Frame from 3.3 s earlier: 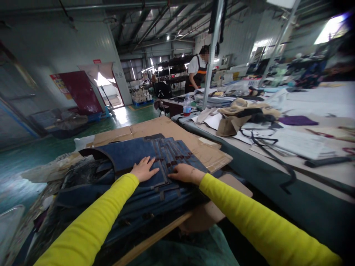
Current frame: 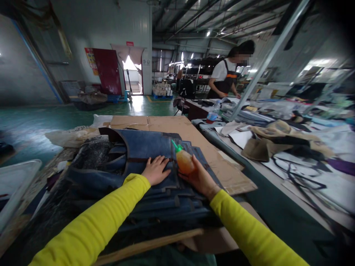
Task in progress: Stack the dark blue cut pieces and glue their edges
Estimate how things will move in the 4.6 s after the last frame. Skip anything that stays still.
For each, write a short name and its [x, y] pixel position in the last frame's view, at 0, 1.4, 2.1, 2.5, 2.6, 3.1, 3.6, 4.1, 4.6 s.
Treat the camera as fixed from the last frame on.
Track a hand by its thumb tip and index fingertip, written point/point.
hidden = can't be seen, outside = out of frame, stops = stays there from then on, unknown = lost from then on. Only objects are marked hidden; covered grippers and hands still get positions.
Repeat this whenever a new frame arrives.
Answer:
amber glue squeeze bottle with green nozzle: [184, 160] [195, 136] [192, 136] [190, 136] [190, 137] [188, 137] [189, 137] [189, 137] [189, 141]
right hand: [194, 156]/[183, 157] [194, 132]/[198, 128] unknown

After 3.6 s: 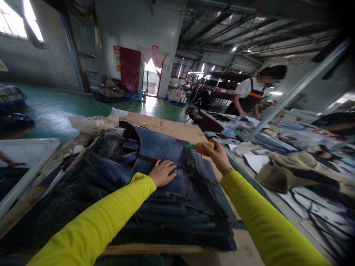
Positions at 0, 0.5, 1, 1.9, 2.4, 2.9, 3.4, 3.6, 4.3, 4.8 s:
amber glue squeeze bottle with green nozzle: [204, 148] [204, 148] [203, 152] [201, 161] [200, 162] [200, 162] [203, 168] [203, 170] [207, 182] [208, 184]
right hand: [204, 146]/[208, 140] [204, 145]/[208, 140] [204, 149]/[207, 145] [201, 159]/[203, 152] [200, 159]/[201, 152] [199, 159]/[200, 152] [203, 165]/[202, 157] [204, 167]/[202, 159] [208, 179]/[203, 168] [209, 181]/[203, 170]

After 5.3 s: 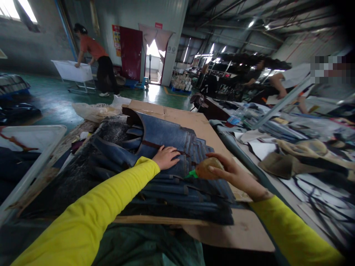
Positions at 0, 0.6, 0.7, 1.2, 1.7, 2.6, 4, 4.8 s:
amber glue squeeze bottle with green nozzle: [209, 168] [205, 159] [205, 159] [208, 166] [204, 159] [204, 154] [206, 138] [206, 144]
right hand: [210, 167]/[207, 155] [206, 163]/[206, 150] [205, 162]/[206, 150] [209, 171]/[208, 156] [205, 163]/[206, 151] [205, 158]/[206, 148] [204, 141]/[209, 133] [207, 144]/[210, 137]

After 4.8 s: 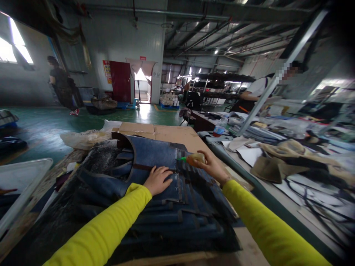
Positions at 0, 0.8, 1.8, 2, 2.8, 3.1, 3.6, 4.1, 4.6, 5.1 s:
amber glue squeeze bottle with green nozzle: [195, 160] [199, 152] [200, 161] [201, 165] [201, 166] [202, 168] [203, 171] [206, 180] [209, 187] [208, 188]
right hand: [195, 160]/[197, 152] [198, 152]/[202, 145] [200, 160]/[201, 153] [201, 164]/[200, 156] [201, 164]/[200, 156] [202, 165]/[200, 157] [203, 168]/[201, 160] [207, 178]/[202, 167] [210, 184]/[204, 172] [210, 187]/[204, 173]

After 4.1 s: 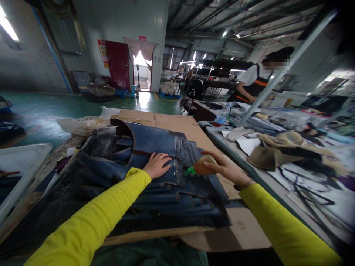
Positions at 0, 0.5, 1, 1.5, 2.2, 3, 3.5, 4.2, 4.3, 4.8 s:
amber glue squeeze bottle with green nozzle: [204, 166] [207, 172] [206, 172] [201, 163] [198, 158] [198, 155] [196, 148] [197, 140] [198, 143] [203, 148]
right hand: [205, 163]/[201, 153] [208, 169]/[203, 158] [208, 171]/[203, 159] [202, 167]/[200, 153] [200, 160]/[200, 150] [198, 157]/[200, 148] [196, 150]/[199, 141] [197, 141]/[202, 134] [199, 143]/[203, 137] [205, 146]/[206, 140]

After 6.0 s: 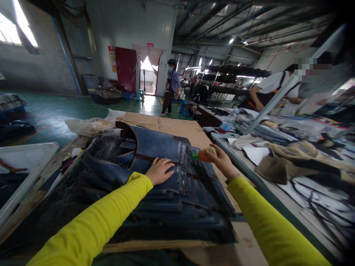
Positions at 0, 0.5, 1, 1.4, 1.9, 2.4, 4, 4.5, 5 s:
amber glue squeeze bottle with green nozzle: [207, 154] [211, 163] [212, 165] [214, 168] [219, 180] [224, 189] [217, 182] [214, 178] [211, 172]

